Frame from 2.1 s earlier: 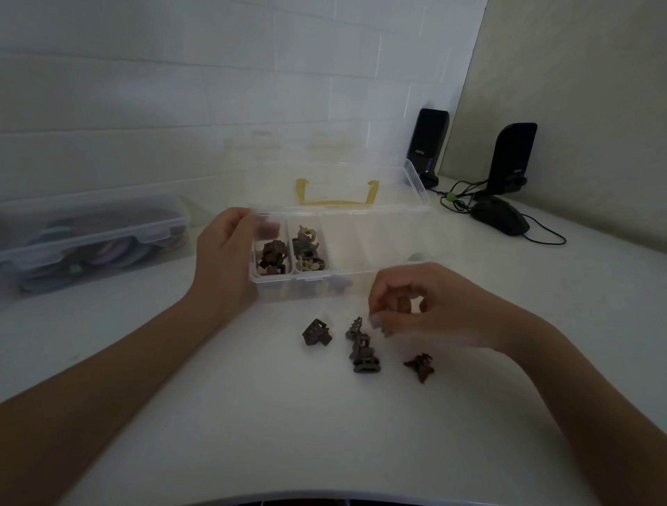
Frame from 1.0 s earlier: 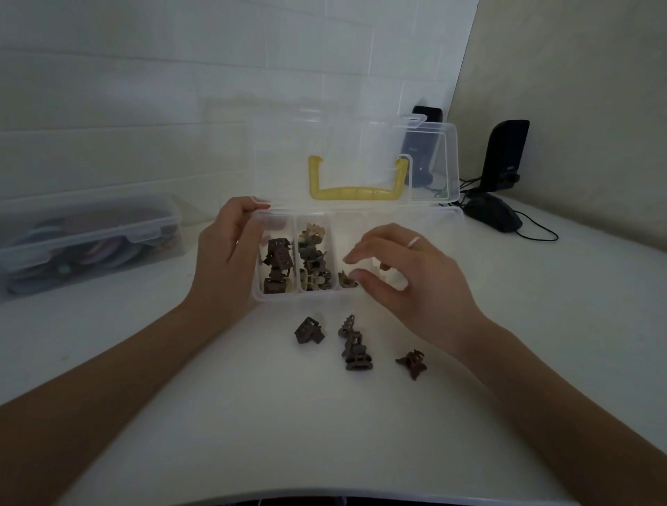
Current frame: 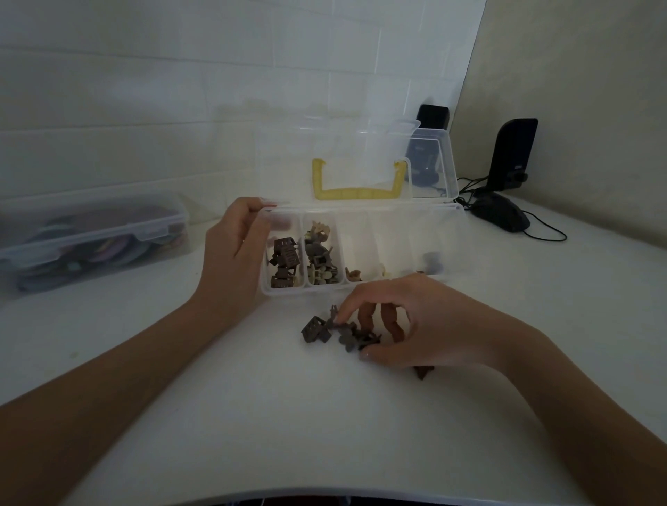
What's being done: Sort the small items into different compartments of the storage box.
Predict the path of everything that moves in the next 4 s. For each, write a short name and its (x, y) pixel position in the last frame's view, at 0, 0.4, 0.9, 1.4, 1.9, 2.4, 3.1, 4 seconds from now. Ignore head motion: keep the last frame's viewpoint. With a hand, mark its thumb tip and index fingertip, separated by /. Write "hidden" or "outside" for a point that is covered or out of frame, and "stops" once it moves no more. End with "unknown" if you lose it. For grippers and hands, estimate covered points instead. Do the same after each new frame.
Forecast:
dark rounded hair clip: (367, 340) (358, 339) (398, 244) (401, 240) (388, 273) stops
gray-brown flower hair clip: (349, 337) (356, 335) (356, 335) (356, 335) (356, 335) (356, 335) (358, 331) (317, 228)
left hand: (265, 210)/(279, 207) (264, 209)/(278, 208) (266, 209)/(280, 208) (262, 210)/(273, 208) (271, 211)/(275, 191) (270, 211)/(260, 162) (268, 209)/(271, 178) (265, 208)/(267, 190)
right hand: (360, 353)/(333, 319) (363, 355)/(326, 309) (386, 259)/(381, 233) (395, 252)/(395, 249) (412, 228)/(396, 205) (391, 247)/(389, 197) (354, 330)/(347, 324) (331, 232)/(325, 229)

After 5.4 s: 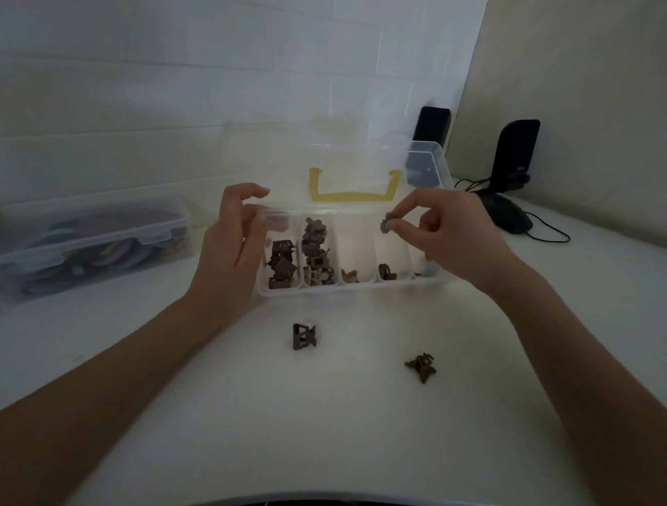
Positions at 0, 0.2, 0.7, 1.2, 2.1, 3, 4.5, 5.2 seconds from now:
gray-brown tapered hair clip: (387, 223) (380, 228) (384, 220) (409, 238) (354, 277) stops
dark brown square hair clip: (303, 336) (303, 336) (303, 336) (303, 336) (303, 336) (309, 258) (284, 272) (284, 272)
reddish brown star hair clip: (421, 366) (421, 366) (421, 366) (421, 366) (421, 366) (421, 366) (411, 341) (388, 279)
right hand: (385, 222)/(390, 225) (380, 226)/(382, 226) (384, 218)/(386, 221) (407, 234)/(415, 235) (369, 238)/(348, 233) (311, 257)/(302, 244) (387, 348)/(380, 336) (411, 270)/(390, 245)

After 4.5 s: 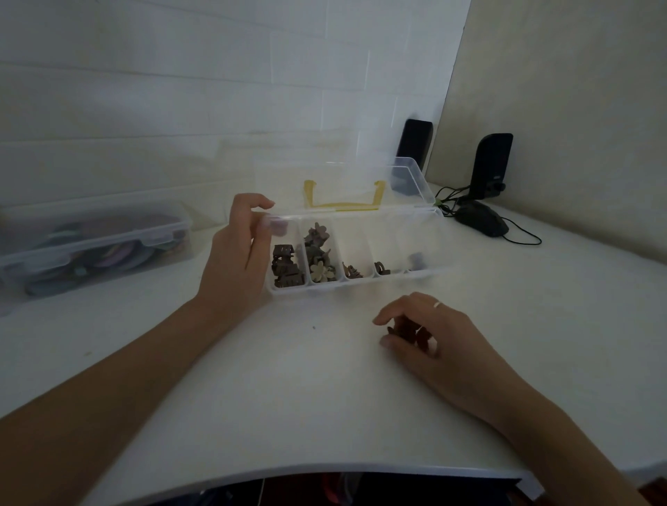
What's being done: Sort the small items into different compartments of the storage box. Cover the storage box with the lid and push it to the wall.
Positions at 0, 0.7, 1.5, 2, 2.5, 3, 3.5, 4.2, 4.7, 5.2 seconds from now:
clear storage box with yellow handle: (361, 244) (356, 246) (364, 250) (364, 250) (366, 249) (366, 262) (365, 266) (364, 270) (364, 266) (359, 264)
reddish brown star hair clip: (403, 332) (384, 273) (455, 229) (459, 232) hidden hidden hidden (440, 302) (440, 302) hidden
left hand: (266, 217)/(270, 206) (262, 215)/(268, 206) (264, 217)/(282, 208) (263, 214)/(278, 205) (263, 213)/(275, 203) (270, 220)/(270, 207) (264, 213)/(291, 226) (291, 237)/(301, 226) (306, 237)/(308, 228) (325, 266)/(309, 233)
right hand: (382, 338)/(376, 327) (404, 265)/(385, 243) (462, 219)/(470, 218) (464, 218)/(468, 218) (449, 223)/(440, 213) (473, 213)/(433, 228) (492, 218)/(456, 216) (449, 248)/(453, 218) (433, 245)/(418, 238) (408, 273)/(411, 239)

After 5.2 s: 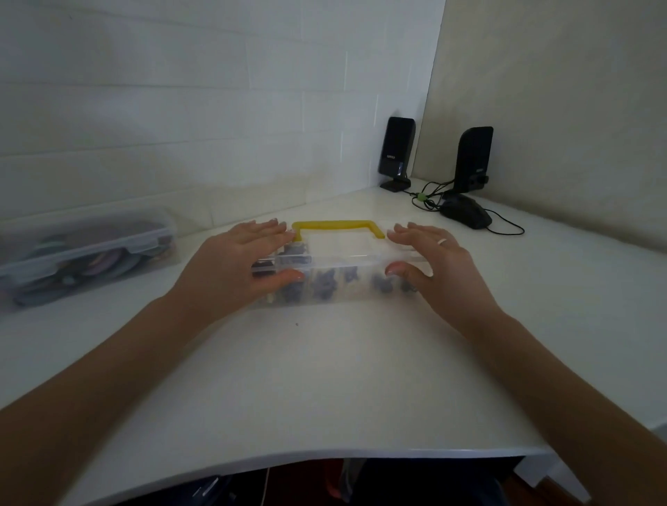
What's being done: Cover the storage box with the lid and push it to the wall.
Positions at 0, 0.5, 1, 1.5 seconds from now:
clear storage box with yellow handle: (339, 261) (320, 244) (249, 211) (243, 206)
left hand: (303, 264)/(289, 233) (282, 254)/(297, 229) (227, 245)/(238, 206) (224, 241)/(232, 208)
right hand: (387, 267)/(389, 234) (355, 247)/(366, 221) (284, 207)/(291, 193) (275, 203)/(280, 182)

